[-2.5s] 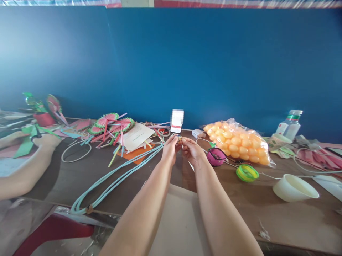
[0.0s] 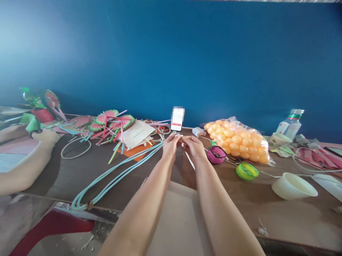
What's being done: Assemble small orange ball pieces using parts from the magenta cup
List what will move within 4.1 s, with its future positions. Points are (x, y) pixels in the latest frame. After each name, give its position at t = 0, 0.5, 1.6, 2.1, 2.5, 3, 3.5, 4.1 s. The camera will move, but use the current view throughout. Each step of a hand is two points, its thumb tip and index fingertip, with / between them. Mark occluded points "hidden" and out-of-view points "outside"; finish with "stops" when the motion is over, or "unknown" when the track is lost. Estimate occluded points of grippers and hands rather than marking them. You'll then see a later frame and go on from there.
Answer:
small orange ball piece: (181, 139) (181, 140) (180, 140) (173, 139) (171, 140) (166, 138) stops
wooden-handled hammer: (189, 158) (189, 158) (189, 158) (188, 155) (187, 151) (188, 146) (189, 149) (191, 149)
left hand: (180, 134)/(181, 134) (182, 134)/(182, 137) (181, 133)/(181, 136) (169, 134)/(171, 137) (167, 135)/(170, 138) (161, 135)/(163, 137) stops
right hand: (182, 137)/(184, 139) (181, 138)/(185, 140) (181, 136)/(182, 138) (183, 147)/(186, 145) (183, 149)/(184, 148) (182, 142)/(181, 139) (182, 146)/(179, 144) (184, 146)/(181, 145)

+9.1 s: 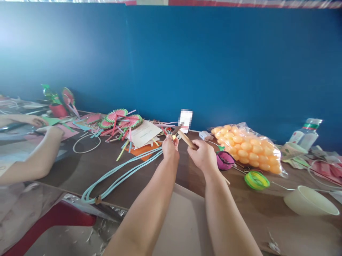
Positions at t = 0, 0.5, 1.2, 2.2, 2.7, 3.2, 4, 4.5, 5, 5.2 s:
small orange ball piece: (174, 137) (173, 137) (173, 136) (173, 138) (174, 137) (174, 138) (175, 133) (180, 131) (178, 139) (179, 139)
wooden-handled hammer: (198, 151) (197, 150) (198, 149) (196, 151) (199, 148) (197, 151) (201, 143) (201, 144) (194, 154) (195, 155)
left hand: (167, 135)/(170, 136) (168, 135)/(170, 136) (168, 135)/(170, 135) (168, 135)/(170, 136) (169, 135)/(170, 136) (169, 135)/(170, 135) (169, 133)/(173, 132) (173, 129)/(178, 129) (172, 136)/(175, 138) (173, 136)/(176, 137)
right hand: (191, 148)/(189, 147) (191, 147)/(190, 147) (192, 147)/(189, 146) (191, 148)/(188, 147) (193, 145)/(192, 145) (191, 148)/(188, 147) (195, 142)/(194, 142) (195, 142)/(194, 140) (192, 153)/(193, 150) (193, 154)/(192, 152)

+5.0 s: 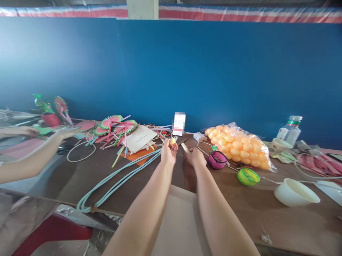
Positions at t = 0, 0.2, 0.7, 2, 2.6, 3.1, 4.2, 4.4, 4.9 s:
small orange ball piece: (173, 142) (174, 141) (175, 142) (182, 143) (181, 145) (179, 144) (180, 143) (180, 143) (176, 142)
wooden-handled hammer: (189, 155) (190, 156) (190, 157) hidden hidden (193, 164) stops
tiny metal part: hidden hidden hidden hidden hidden hidden hidden (214, 144) (184, 142)
left hand: (167, 139)/(170, 140) (168, 139)/(171, 140) (170, 138)/(173, 140) (179, 138)/(181, 139) (179, 140)/(180, 141) (176, 140)/(177, 141) (177, 138)/(179, 141) (177, 138)/(179, 140) (172, 138)/(174, 139)
right hand: (187, 154)/(188, 151) (188, 155)/(188, 153) (187, 148)/(187, 147) (186, 138)/(182, 139) (184, 141)/(184, 140) (208, 134)/(208, 136) (220, 159)/(216, 157) (217, 147)/(214, 145) (185, 140)/(188, 138)

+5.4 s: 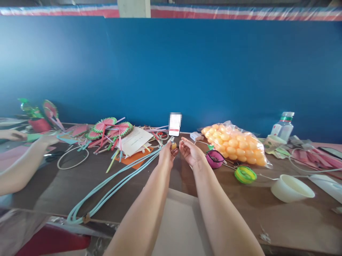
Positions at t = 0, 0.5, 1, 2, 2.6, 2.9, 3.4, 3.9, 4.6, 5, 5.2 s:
small orange ball piece: (174, 146) (174, 146) (173, 145) (167, 145) (174, 146) stops
left hand: (170, 142)/(173, 143) (171, 142)/(173, 143) (169, 141)/(171, 142) (162, 141)/(164, 143) (172, 140)/(173, 141) (172, 141)/(173, 142) (173, 137)/(173, 143) stops
right hand: (182, 141)/(183, 138) (182, 140)/(185, 137) (184, 141)/(186, 139) (178, 151)/(176, 151) (176, 143)/(177, 142) (176, 144)/(177, 142) stops

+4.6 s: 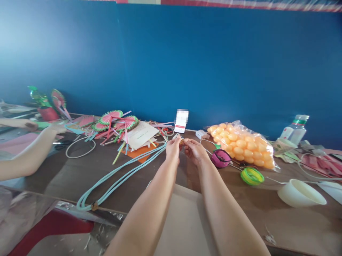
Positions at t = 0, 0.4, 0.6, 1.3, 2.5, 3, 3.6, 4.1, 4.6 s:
small orange ball piece: (181, 142) (181, 142) (181, 142) (181, 142) (182, 141) (182, 140) (183, 139) (185, 138) (186, 137)
right hand: (183, 140)/(185, 140) (183, 139)/(186, 141) (182, 140)/(185, 141) (181, 140)/(185, 141) (182, 139)/(186, 141) (186, 136)/(187, 139) (181, 142)/(183, 134) (182, 141)/(184, 134) (186, 138)/(185, 130)

